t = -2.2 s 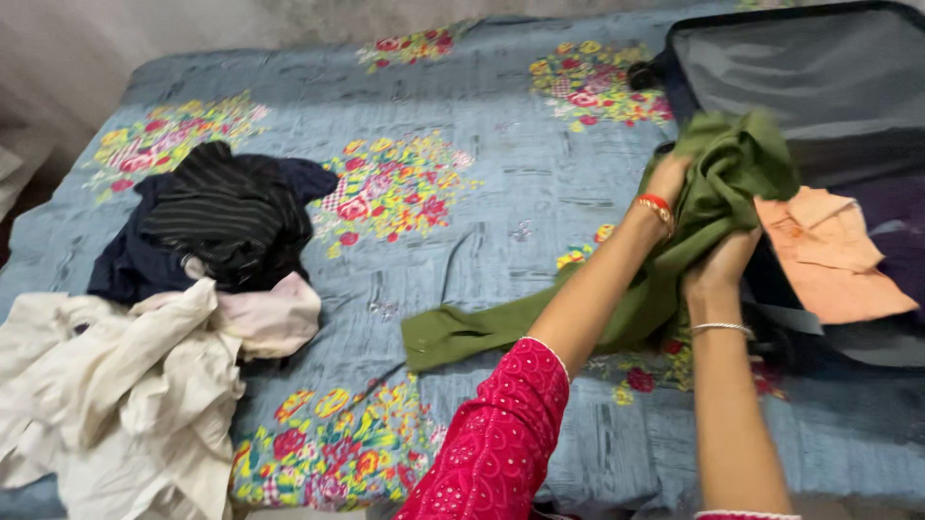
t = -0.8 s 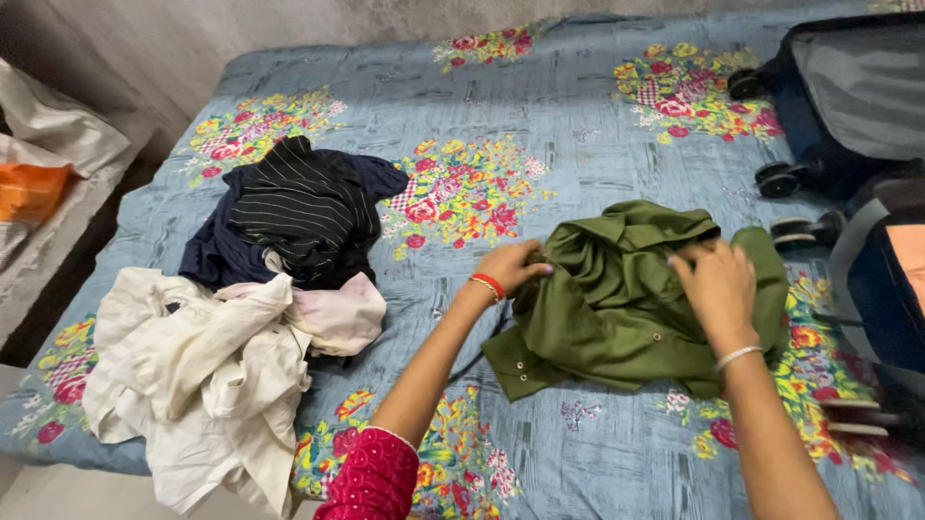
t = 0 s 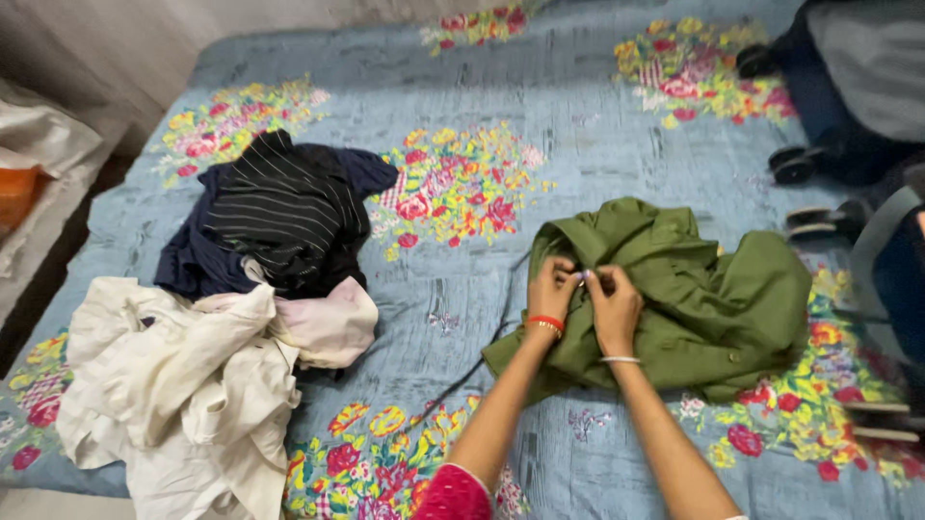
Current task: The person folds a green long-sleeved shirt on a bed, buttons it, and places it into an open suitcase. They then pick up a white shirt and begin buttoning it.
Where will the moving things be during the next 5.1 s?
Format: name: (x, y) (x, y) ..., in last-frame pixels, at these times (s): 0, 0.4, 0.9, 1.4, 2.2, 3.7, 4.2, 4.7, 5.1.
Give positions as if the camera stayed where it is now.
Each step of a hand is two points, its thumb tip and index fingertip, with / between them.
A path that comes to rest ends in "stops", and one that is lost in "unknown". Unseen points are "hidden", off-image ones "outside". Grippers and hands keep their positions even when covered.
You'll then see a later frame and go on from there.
green long-sleeved shirt: (658, 300) (661, 297) (656, 295) (657, 296) (652, 297) (636, 300) (602, 304) (657, 272) (627, 302)
left hand: (579, 276)/(569, 268) (571, 279)/(561, 273) (574, 284)/(563, 268) (577, 285)/(564, 271) (582, 295)/(595, 275) (516, 272)/(519, 263) (464, 255)/(465, 246) (477, 205)/(485, 187) (497, 270)/(501, 252)
right hand: (587, 275)/(597, 273) (588, 289)/(596, 285) (588, 287)/(592, 282) (587, 292)/(592, 281) (588, 294)/(597, 284) (628, 308)/(634, 288) (681, 322)/(705, 283) (730, 326)/(766, 287) (586, 277)/(579, 260)

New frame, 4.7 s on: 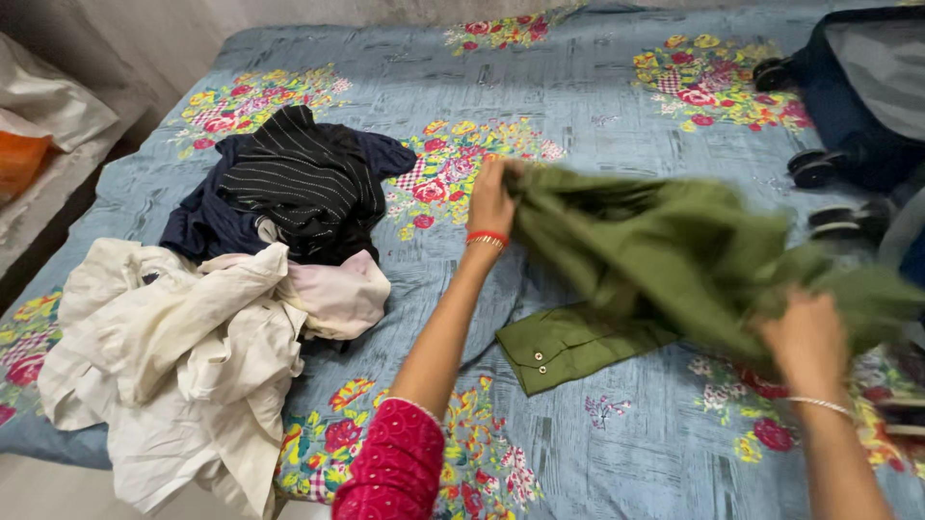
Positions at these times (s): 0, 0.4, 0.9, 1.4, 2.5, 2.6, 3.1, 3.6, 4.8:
green long-sleeved shirt: (679, 260) (650, 286) (618, 276) (629, 284) (646, 288) (644, 289) (642, 285) (641, 287) (658, 292)
left hand: (498, 186)/(509, 167) (515, 252)/(520, 233) (527, 268)/(523, 260) (531, 272)/(529, 266) (535, 279)/(518, 271) (533, 277)/(520, 267) (539, 279)/(544, 259) (535, 280)/(537, 267) (566, 299)/(566, 289)
right hand: (751, 320)/(789, 282) (610, 258)/(604, 240) (550, 223)/(555, 217) (543, 270)/(544, 259) (544, 283)/(549, 273) (545, 282)/(550, 272) (548, 278)/(553, 270) (547, 281)/(549, 271) (599, 297)/(596, 279)

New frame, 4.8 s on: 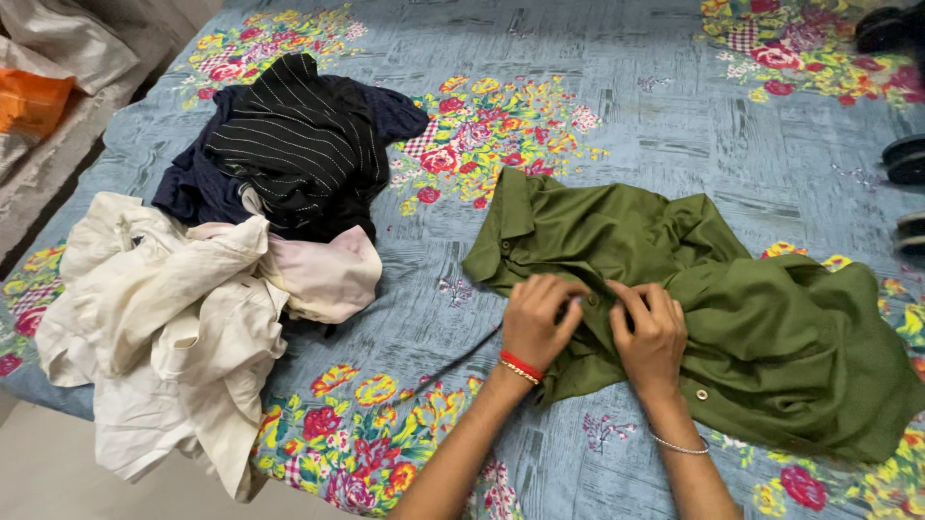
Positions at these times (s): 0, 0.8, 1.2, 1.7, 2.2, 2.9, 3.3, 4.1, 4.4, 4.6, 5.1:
green long-sleeved shirt: (687, 306) (690, 307) (689, 308) (687, 306) (686, 305) (684, 303) (700, 298) (706, 312) (688, 302) (695, 298) (687, 293)
left hand: (577, 304)/(579, 293) (588, 310)/(578, 297) (587, 309)/(572, 296) (587, 306)/(575, 292) (592, 310)/(595, 291) (582, 309)/(586, 295) (573, 302)/(575, 291) (572, 283)/(578, 266) (630, 298)/(614, 289) (635, 316)/(629, 300) (624, 304)/(617, 290)
right hand: (617, 304)/(615, 284) (603, 313)/(610, 305) (604, 315)/(604, 303) (600, 316)/(607, 305) (607, 311)/(614, 303) (661, 306)/(663, 296) outside/(920, 268) (636, 291)/(636, 271) (647, 294)/(648, 279) (657, 288)/(660, 279) (647, 302)/(655, 295)

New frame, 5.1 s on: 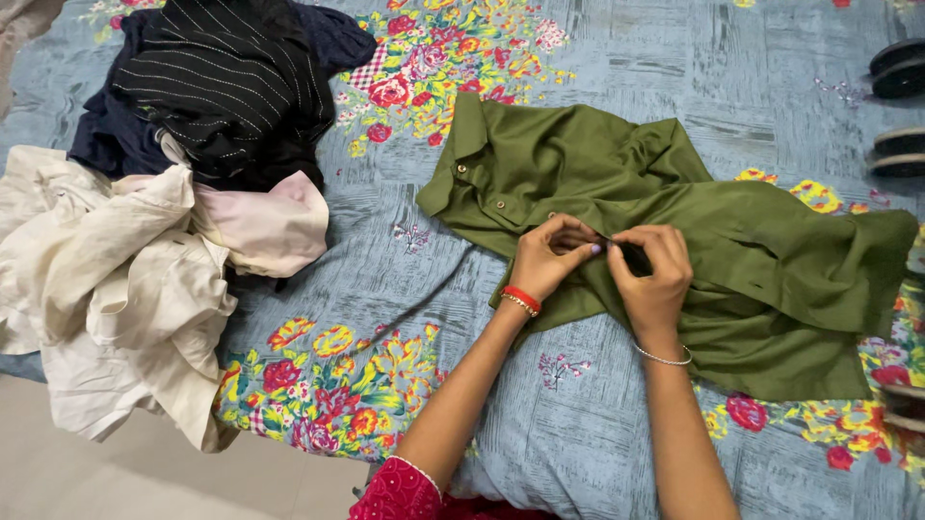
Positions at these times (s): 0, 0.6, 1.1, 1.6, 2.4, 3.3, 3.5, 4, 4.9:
left hand: (594, 248)/(587, 233) (595, 245)/(581, 238) (598, 246)/(599, 231) (600, 247)/(609, 227) (583, 237)/(595, 211) (680, 252)/(676, 242) (673, 246)/(657, 233) (676, 253)/(660, 237) (677, 249)/(676, 226)
right hand: (615, 245)/(622, 238) (608, 253)/(614, 242) (610, 252)/(622, 241) (620, 245)/(625, 241) (695, 277)/(695, 263) (698, 253)/(704, 245) (700, 253)/(705, 243) (699, 256)/(708, 247) (694, 259)/(706, 251)

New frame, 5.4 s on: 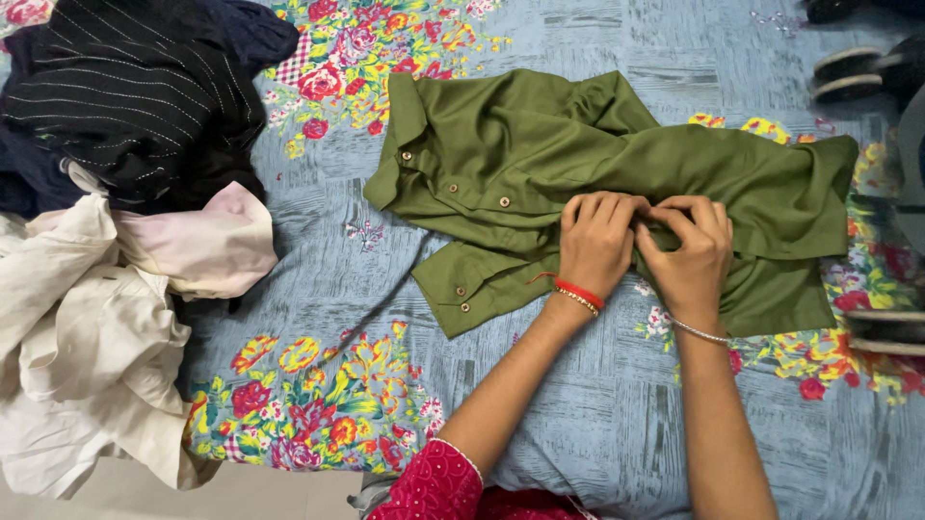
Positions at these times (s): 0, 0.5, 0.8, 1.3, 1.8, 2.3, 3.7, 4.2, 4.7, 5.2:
left hand: (626, 227)/(639, 206) (543, 167)/(542, 145) (548, 166)/(549, 145) (615, 202)/(621, 194) (635, 237)/(631, 220) (632, 242)/(622, 231) (618, 233)/(616, 202) (618, 234)/(630, 207) (621, 233)/(619, 228) (621, 236)/(629, 221)
right hand: (641, 225)/(649, 212) (581, 276)/(591, 256) (585, 277)/(590, 270) (654, 238)/(668, 215) (660, 223)/(663, 210) (651, 236)/(658, 221) (629, 240)/(643, 229) (631, 239)/(647, 228) (645, 234)/(651, 228) (637, 242)/(644, 233)

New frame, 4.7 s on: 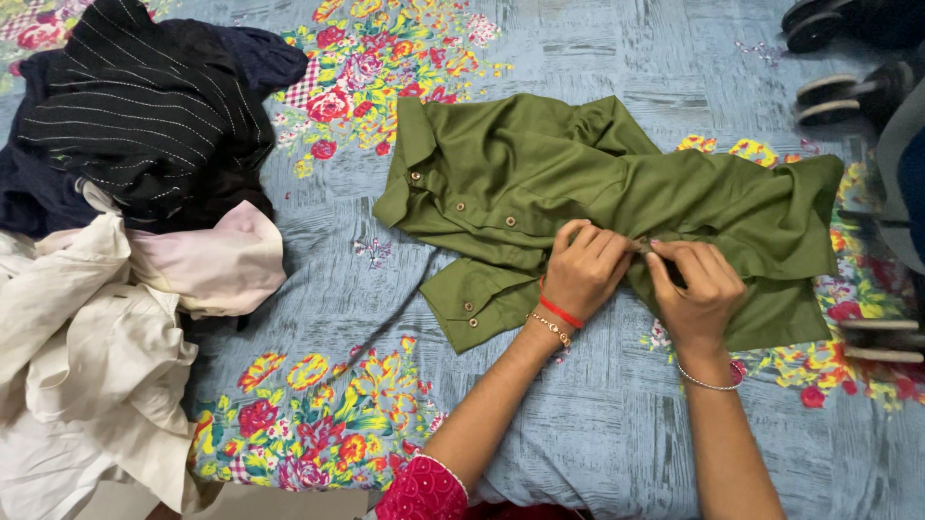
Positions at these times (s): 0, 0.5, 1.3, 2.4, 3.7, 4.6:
green long-sleeved shirt: (613, 211) (614, 215) (614, 207) (605, 204) (607, 200) (602, 194)
left hand: (630, 250)/(628, 245) (630, 253)/(638, 238) (579, 184)/(595, 174) (609, 247)/(604, 239) (620, 253)/(634, 228) (611, 202)/(615, 191)
right hand: (653, 251)/(660, 246) (645, 259)/(653, 250) (641, 267)/(645, 242) (637, 248)/(645, 241) (632, 257)/(643, 246) (679, 254)/(687, 246)

